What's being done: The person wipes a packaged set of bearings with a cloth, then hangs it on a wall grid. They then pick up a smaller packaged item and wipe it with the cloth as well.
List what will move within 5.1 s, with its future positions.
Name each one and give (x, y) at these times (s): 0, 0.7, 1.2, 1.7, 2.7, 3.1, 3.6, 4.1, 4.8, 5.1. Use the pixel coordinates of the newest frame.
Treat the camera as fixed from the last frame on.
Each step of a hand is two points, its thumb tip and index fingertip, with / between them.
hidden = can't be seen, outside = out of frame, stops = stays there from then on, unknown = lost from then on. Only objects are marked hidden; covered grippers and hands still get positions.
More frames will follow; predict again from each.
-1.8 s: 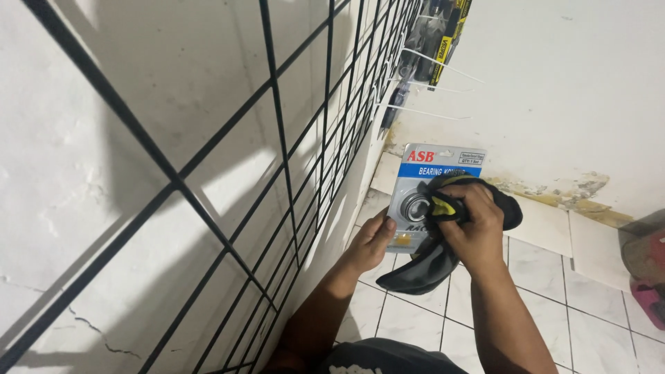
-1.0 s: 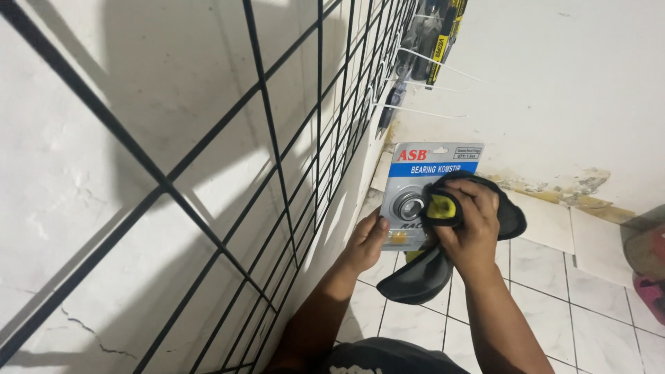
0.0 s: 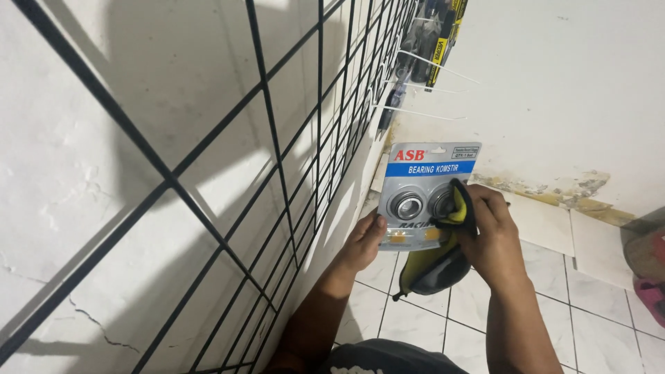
ASB bearing blister pack: (426, 196) (429, 198) (423, 197) (421, 193) (424, 184) (422, 185) (419, 183) (417, 184) (419, 189) (421, 188)
gray and yellow cloth: (445, 241) (432, 241) (437, 238) (432, 254) (428, 247) (422, 242) (425, 244) (415, 242) (433, 242) (427, 242)
left hand: (385, 221)/(409, 209) (388, 224)/(408, 207) (387, 222)/(407, 206) (380, 218)/(398, 198) (376, 203)/(403, 193) (374, 203)/(406, 194) (378, 201)/(405, 185) (357, 206)/(397, 189) (383, 213)/(394, 187) (385, 213)/(396, 191)
right hand: (453, 222)/(458, 195) (435, 224)/(449, 188) (442, 225)/(457, 195) (457, 213)/(464, 207) (417, 250)/(411, 221) (398, 242)/(383, 232) (415, 236)/(406, 220) (393, 240)/(394, 221) (430, 235)/(420, 223) (413, 249)/(398, 227)

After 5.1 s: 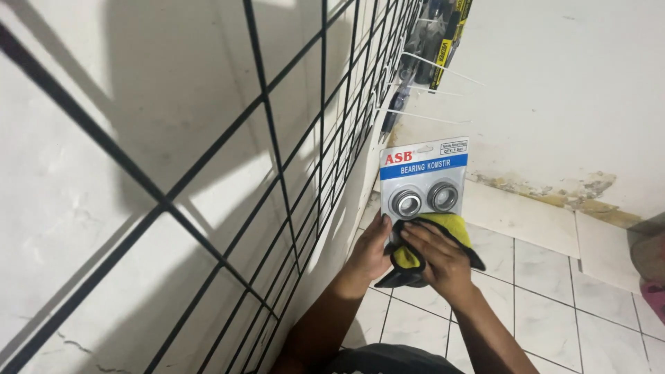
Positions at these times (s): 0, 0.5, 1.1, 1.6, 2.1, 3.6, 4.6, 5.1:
ASB bearing blister pack: (423, 193) (417, 197) (439, 211) (442, 215) (454, 229) (418, 197) (405, 227) (395, 236)
gray and yellow cloth: (428, 247) (440, 259) (463, 252) (459, 254) (477, 267) (430, 261) (476, 123) (402, 126)
left hand: (386, 218)/(397, 196) (380, 219)/(395, 198) (391, 221)/(401, 201) (402, 221)/(412, 201) (410, 228)/(422, 211) (386, 218)/(396, 203) (369, 243)/(378, 225) (362, 253)/(369, 234)
right hand: (414, 255)/(399, 232) (456, 235)/(455, 217) (478, 217)/(482, 213) (496, 208)/(499, 204) (480, 215)/(485, 202) (453, 229)/(444, 233) (548, 86)/(545, 77) (438, 188)/(388, 158)

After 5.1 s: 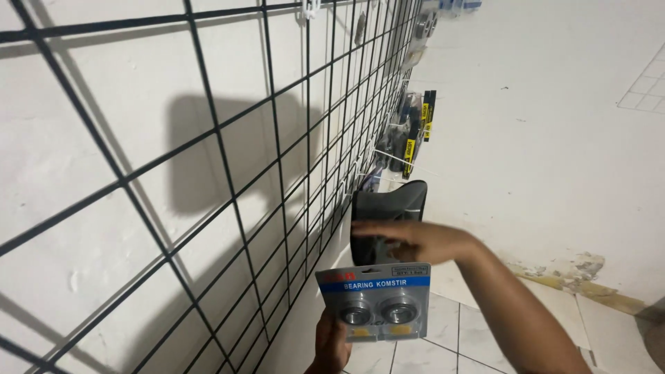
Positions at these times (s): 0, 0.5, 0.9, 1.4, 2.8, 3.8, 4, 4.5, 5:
ASB bearing blister pack: (376, 303) (393, 259) (450, 205) (549, 105) outside outside outside outside outside
left hand: (343, 322)/(351, 303) (356, 285)/(365, 272) (404, 233)/(410, 219) (504, 144)/(487, 110) (515, 27)/outside (506, 1)/outside (497, 4)/outside (488, 8)/outside (472, 13)/outside
right hand: (401, 253)/(351, 228) (445, 278)/(428, 269) (461, 237)/(472, 196) (519, 141)/(526, 110) (500, 31)/(499, 6) outside (490, 1)/outside (476, 4)/outside (466, 5)/outside

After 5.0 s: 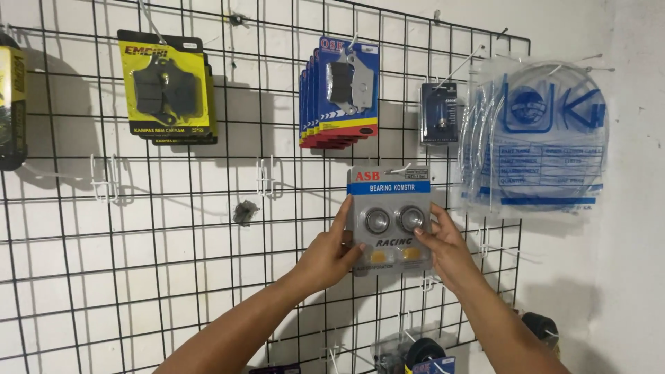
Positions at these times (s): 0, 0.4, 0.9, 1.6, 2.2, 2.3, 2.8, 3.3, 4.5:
ASB bearing blister pack: (392, 218) (389, 218) (386, 219) (382, 213) (379, 198) stops
small blue brake pad pack: (277, 370) (277, 370) (277, 370) (277, 370) (277, 370) (277, 370) (277, 370) (277, 370) outside
left hand: (358, 246)/(346, 198) (353, 246)/(345, 196) (352, 245)/(346, 197) (347, 261)/(341, 214) (330, 269)/(325, 222) (314, 262)/(308, 212) (237, 261)/(250, 247) outside/(240, 373) outside
right hand: (414, 233)/(419, 202) (412, 233)/(419, 202) (409, 234)/(416, 205) (408, 242)/(413, 217) (427, 248)/(426, 233) (428, 255)/(435, 236) (427, 248)/(429, 242) outside outside

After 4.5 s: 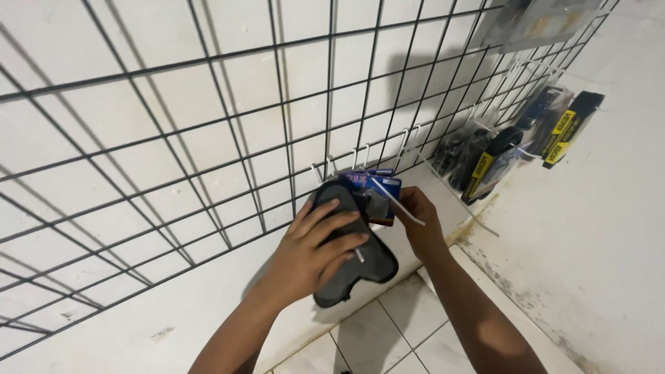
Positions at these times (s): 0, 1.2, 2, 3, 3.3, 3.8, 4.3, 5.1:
gray and yellow cloth: (348, 247) (348, 247) (362, 241) outside outside (286, 316) (280, 312) (274, 307)
small blue brake pad pack: (374, 197) (333, 309) (278, 296) (257, 302) (274, 315) (320, 305) (301, 302) (287, 291)
left hand: (354, 255)/(365, 236) (272, 334)/(296, 276) (276, 311)/(289, 292) (271, 321)/(289, 292) (282, 328)/(307, 280) (309, 303)/(332, 314) (284, 356)/(310, 301) (290, 338)/(301, 310)
right hand: (393, 206)/(396, 202) (382, 319)/(388, 313) (331, 294)/(346, 292) outside outside (284, 330)/(299, 306) (279, 328)/(292, 299) (268, 327)/(281, 299)

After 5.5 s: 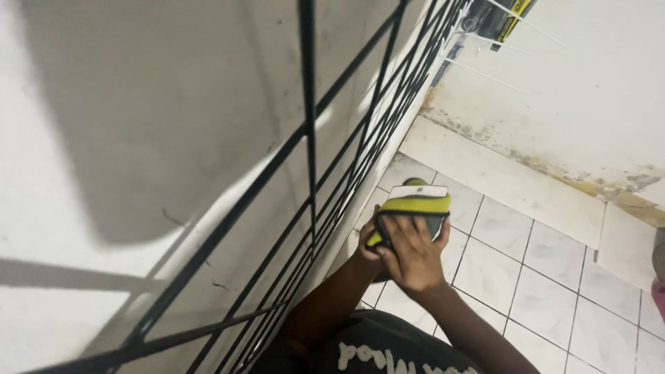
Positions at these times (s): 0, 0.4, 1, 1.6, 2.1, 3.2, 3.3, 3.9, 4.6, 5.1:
gray and yellow cloth: (409, 221) (415, 226) (421, 230) (409, 227) (414, 235) (417, 238) (421, 239) (425, 250) (416, 262) (417, 259)
small blue brake pad pack: (414, 210) (401, 233) (405, 243) (407, 211) (411, 214) (414, 224) (406, 226) (412, 238) (409, 223) (409, 226)
left hand: (387, 255)/(381, 229) (404, 263)/(398, 233) (413, 249)/(408, 222) (363, 198)/(406, 210) (369, 198)/(412, 210) (388, 216)/(419, 213) (388, 214)/(423, 210) (434, 271)/(420, 222) (395, 229)/(407, 193) (400, 226)/(401, 190)
right hand: (377, 248)/(383, 218) (387, 233)/(398, 199) (396, 235)/(408, 202) (381, 260)/(383, 228) (391, 275)/(381, 257) (400, 248)/(409, 211) (405, 240)/(422, 202) (425, 213)/(440, 174) (432, 238)/(423, 224) (423, 266)/(420, 238)

